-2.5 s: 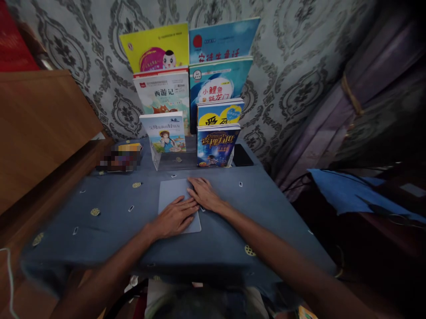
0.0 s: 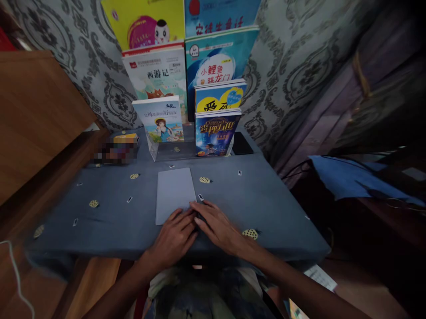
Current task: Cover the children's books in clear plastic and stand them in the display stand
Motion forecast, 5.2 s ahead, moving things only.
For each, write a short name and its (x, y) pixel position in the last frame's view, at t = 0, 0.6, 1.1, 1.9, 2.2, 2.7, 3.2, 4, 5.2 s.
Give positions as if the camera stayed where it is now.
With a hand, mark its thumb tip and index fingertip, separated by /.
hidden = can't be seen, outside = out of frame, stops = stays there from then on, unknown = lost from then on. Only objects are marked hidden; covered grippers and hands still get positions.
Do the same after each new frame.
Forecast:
thin grey-blue book: (176, 195) (176, 195) (176, 195) (176, 241) (168, 247) (172, 187) (174, 187) (174, 191) (174, 191)
left hand: (194, 231)/(200, 222) (170, 198)/(176, 192) (164, 184)/(167, 176) (164, 217)/(172, 204) (161, 214)/(169, 208) (144, 188)/(158, 175) unknown
right hand: (197, 220)/(188, 204) (197, 220)/(187, 209) (186, 198)/(181, 188) (201, 259)/(184, 233) (192, 242)/(181, 234) (189, 189)/(196, 200) (183, 178)/(189, 189) (194, 183)/(187, 181) (197, 180)/(190, 176)

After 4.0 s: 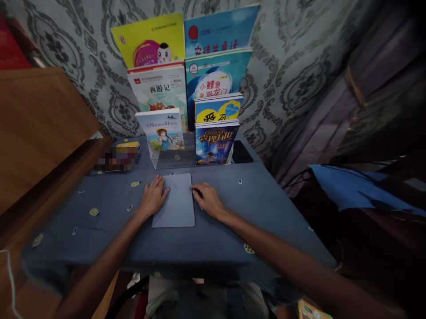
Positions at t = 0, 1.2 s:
left hand: (169, 188)/(168, 180) (188, 191)/(194, 186)

